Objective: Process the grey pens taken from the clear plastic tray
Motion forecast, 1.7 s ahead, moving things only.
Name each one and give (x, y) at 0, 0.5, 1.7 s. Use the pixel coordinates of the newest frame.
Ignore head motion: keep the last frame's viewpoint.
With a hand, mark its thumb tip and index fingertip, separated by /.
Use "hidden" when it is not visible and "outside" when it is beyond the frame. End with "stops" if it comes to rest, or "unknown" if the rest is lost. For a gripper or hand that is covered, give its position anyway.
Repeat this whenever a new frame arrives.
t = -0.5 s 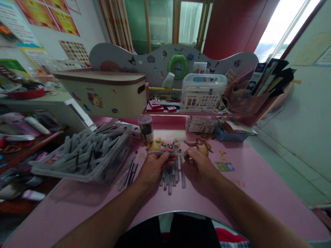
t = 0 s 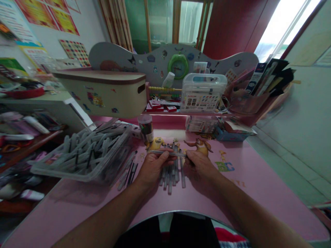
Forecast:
grey pen: (168, 153) (167, 152) (161, 148)
left hand: (172, 151)/(172, 151) (171, 151)/(171, 151) (167, 147)/(167, 151)

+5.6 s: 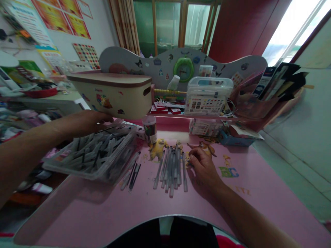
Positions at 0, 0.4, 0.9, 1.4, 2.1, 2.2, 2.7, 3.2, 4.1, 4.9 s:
grey pen: (185, 172) (185, 172) (189, 178) (187, 171) (181, 155) (180, 155) (180, 155) (176, 168) (179, 152) (179, 151)
left hand: (115, 125)/(111, 123) (108, 127)/(106, 128) (138, 137)/(145, 134) (194, 157)/(190, 147) (186, 150)/(188, 156) (185, 149)/(186, 157) (184, 149)/(185, 156) (184, 151)/(181, 147) (181, 147)/(181, 151) (181, 147)/(181, 151)
right hand: (191, 156)/(189, 157) (187, 163)/(183, 166) (189, 168)/(188, 165) unknown

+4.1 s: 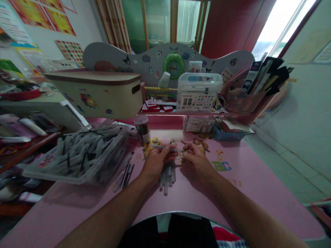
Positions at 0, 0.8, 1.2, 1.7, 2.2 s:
grey pen: (165, 149) (165, 148) (162, 147) (155, 145) (141, 140)
left hand: (173, 145)/(174, 148) (173, 144)/(174, 148) (173, 145)/(174, 148) (167, 141)/(169, 146) (141, 133)/(146, 135)
right hand: (182, 151)/(185, 151) (180, 153)/(184, 155) (181, 153)/(185, 154) (184, 158)/(186, 154) (184, 154)/(190, 157)

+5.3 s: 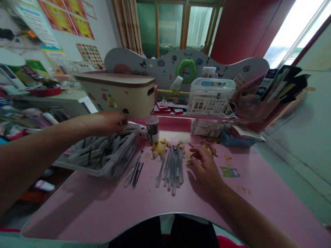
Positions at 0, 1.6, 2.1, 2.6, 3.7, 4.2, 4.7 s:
right hand: (193, 158)/(189, 153) (190, 163)/(186, 157) (190, 165)/(185, 157) (191, 169)/(185, 162) (190, 164)/(185, 156) (190, 166)/(184, 158) (184, 170)/(180, 173)

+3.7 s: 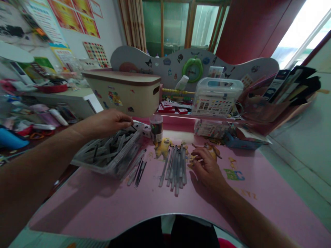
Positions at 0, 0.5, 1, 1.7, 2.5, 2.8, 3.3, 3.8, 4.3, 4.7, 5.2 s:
grey pen: hidden hidden (184, 169) (190, 160) (183, 154) (183, 154) (181, 152) (175, 174) (184, 154) (177, 152) (179, 154)
grey pen: hidden hidden hidden (188, 161) hidden hidden hidden (185, 157) (195, 168) stops
right hand: (194, 165)/(189, 157) (194, 167)/(188, 159) (188, 171)/(184, 174) (193, 169)/(193, 165) (188, 164)/(187, 167) (189, 163)/(191, 168) (188, 161)/(189, 168) (196, 156)/(198, 160) (199, 148)/(203, 160) (196, 153)/(198, 156) (195, 153)/(199, 161)

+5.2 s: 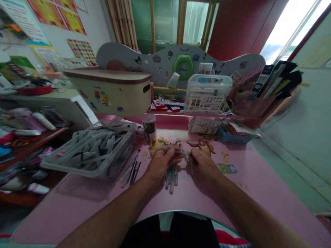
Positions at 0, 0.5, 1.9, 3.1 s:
grey pen: (172, 152) (171, 151) (161, 143) hidden
grey pen: (190, 165) (190, 164) (189, 164) (183, 169)
left hand: (178, 147)/(179, 150) (177, 146)/(178, 150) (173, 144)/(169, 141) (179, 155)/(185, 150)
right hand: (188, 150)/(192, 158) (186, 153)/(190, 159) (191, 149)/(196, 155) (186, 156)/(183, 145)

